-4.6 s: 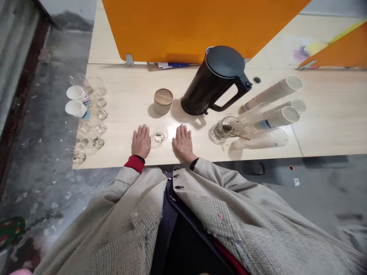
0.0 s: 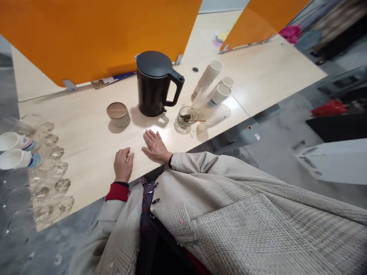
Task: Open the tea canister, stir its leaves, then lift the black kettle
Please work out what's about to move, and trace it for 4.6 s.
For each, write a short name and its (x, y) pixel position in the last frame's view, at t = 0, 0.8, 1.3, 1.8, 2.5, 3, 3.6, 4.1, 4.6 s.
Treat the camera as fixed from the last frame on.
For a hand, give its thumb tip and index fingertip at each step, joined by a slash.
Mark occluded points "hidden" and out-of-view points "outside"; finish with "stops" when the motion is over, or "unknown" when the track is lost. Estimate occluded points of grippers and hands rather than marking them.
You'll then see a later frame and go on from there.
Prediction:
clear plastic cup: hidden hidden (218, 115) (199, 113) (132, 146) (133, 142) stops
round tea canister: (119, 118) (119, 118) (119, 118) (119, 118) (119, 118) (120, 122) (141, 119) (155, 151) (152, 153)
round wooden canister lid: (117, 110) (117, 110) (117, 110) (117, 110) (117, 110) (117, 114) (138, 114) (153, 148) (150, 149)
left hand: (132, 154)/(131, 150) (131, 150)/(131, 147) (131, 151)/(131, 147) (128, 151)/(128, 147) (123, 152)/(124, 149) (123, 152)/(125, 149) (123, 152)/(126, 149) (125, 153)/(126, 149) (160, 161)/(145, 144)
right hand: (142, 149)/(143, 135) (225, 117)/(227, 113) (222, 117)/(219, 118) (207, 119)/(202, 121) (135, 146)/(133, 148) (117, 119)/(119, 103) (136, 123)/(136, 104) (151, 157)/(149, 136) (144, 157)/(147, 138)

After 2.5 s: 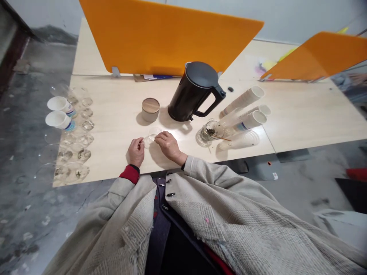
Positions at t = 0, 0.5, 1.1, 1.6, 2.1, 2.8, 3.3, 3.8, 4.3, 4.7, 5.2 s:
round tea canister: (150, 113) (150, 114) (169, 117) (173, 150) (169, 152) (157, 157) stops
round wooden canister lid: (151, 105) (150, 106) (168, 112) (173, 148) (170, 148) (175, 148) (178, 146) (182, 145) stops
long golden spoon: (220, 137) (220, 137) (220, 137) (220, 137) (220, 137) (220, 137) (220, 137) (220, 137) (225, 134) (179, 152) (166, 156)
left hand: (143, 142)/(144, 139) (143, 142)/(145, 140) (143, 142)/(145, 140) (144, 143)/(146, 141) (174, 162)/(166, 142) (164, 165)/(153, 147) (163, 165)/(150, 146) (162, 163)/(151, 145) (163, 166)/(151, 146) stops
right hand: (156, 141)/(153, 142) (148, 111)/(155, 97) (163, 120)/(170, 102) (167, 155)/(172, 136) (162, 153)/(169, 137) (166, 156)/(172, 136) (173, 152)/(180, 138) (225, 137)/(224, 140) (241, 137)/(233, 138) (193, 153)/(187, 155) (170, 158)/(166, 159)

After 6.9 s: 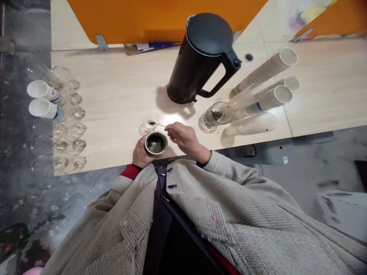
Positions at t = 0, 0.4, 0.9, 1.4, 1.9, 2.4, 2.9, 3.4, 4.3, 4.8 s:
round tea canister: (155, 144) (156, 144) (155, 144) (155, 144) (154, 143) (154, 143) (155, 143) (155, 144) (154, 148) (137, 148)
round wooden canister lid: (180, 133) (180, 133) (180, 133) (180, 133) (180, 133) (180, 133) (178, 133) (166, 145) (153, 145) (135, 144)
long golden spoon: (161, 125) (161, 120) (163, 120) (179, 117) (229, 116) (229, 120) stops
left hand: (163, 155)/(149, 135) (163, 155)/(149, 135) (163, 154)/(148, 134) (161, 154)/(148, 134) (160, 152)/(146, 133) (160, 153)/(147, 134) (161, 153)/(148, 134) (163, 154)/(151, 135) (163, 154)/(151, 135) (146, 153)/(126, 137)
right hand: (173, 130)/(167, 133) (172, 128)/(165, 128) (174, 125)/(167, 125) (203, 116)/(195, 119) (248, 119)/(242, 122) (237, 123)/(239, 122) (172, 142)/(177, 124) (161, 157)/(161, 129) (149, 164)/(148, 135) (173, 136)/(175, 122)

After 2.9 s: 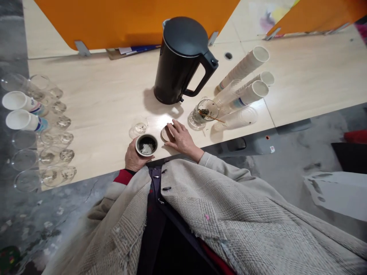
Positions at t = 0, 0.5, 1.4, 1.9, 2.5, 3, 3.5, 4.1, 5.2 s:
round tea canister: (146, 146) (146, 147) (144, 151) (128, 153) (125, 100) (130, 99) (131, 99) (133, 101) (133, 101)
round wooden canister lid: (167, 134) (155, 147) (143, 149) (125, 149) (123, 92) (129, 91) stops
left hand: (153, 156)/(138, 137) (155, 156)/(141, 139) (155, 156)/(141, 139) (138, 157)/(115, 143) (134, 108)/(118, 90) (136, 109)/(124, 88) (136, 109)/(124, 85) (119, 104)/(113, 92) (124, 136)/(117, 124)
right hand: (163, 143)/(166, 125) (152, 159)/(149, 132) (141, 168)/(138, 138) (164, 138)/(164, 124) (159, 139)/(161, 126) (159, 139)/(161, 126) (160, 138)/(160, 126) (160, 138)/(162, 124) (182, 122)/(190, 106)

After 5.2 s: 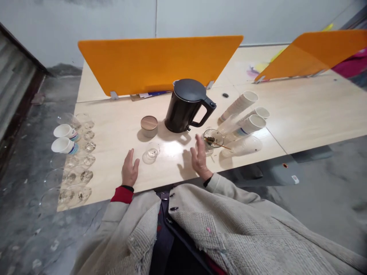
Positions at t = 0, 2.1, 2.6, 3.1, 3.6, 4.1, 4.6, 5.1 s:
black electric kettle: (185, 105) (194, 149) (189, 156) (182, 161) stops
left hand: (139, 158)/(134, 147) (191, 174)/(173, 143) (195, 183)/(179, 158) (191, 181)/(181, 163) (189, 180)/(181, 165) (188, 181)/(179, 163) (188, 181)/(179, 164) (187, 179)/(177, 158)
right hand: (191, 147)/(198, 133) (216, 158)/(227, 166) (208, 155)/(222, 160) (184, 148)/(199, 151) (175, 147)/(191, 149) (178, 149)/(192, 152) (178, 149)/(193, 151) (176, 147)/(189, 148)

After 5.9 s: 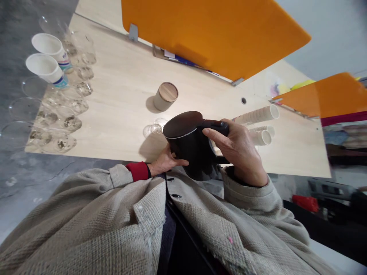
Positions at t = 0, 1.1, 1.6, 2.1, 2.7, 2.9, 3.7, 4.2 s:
black electric kettle: (190, 144) (203, 139) (227, 101) (220, 94) stops
left hand: (192, 163)/(182, 139) (194, 162)/(186, 135) (181, 162)/(186, 148) (146, 141)/(144, 132) (132, 123)/(129, 116) (139, 122)/(134, 112) (146, 128)/(146, 115) (147, 135)/(153, 125)

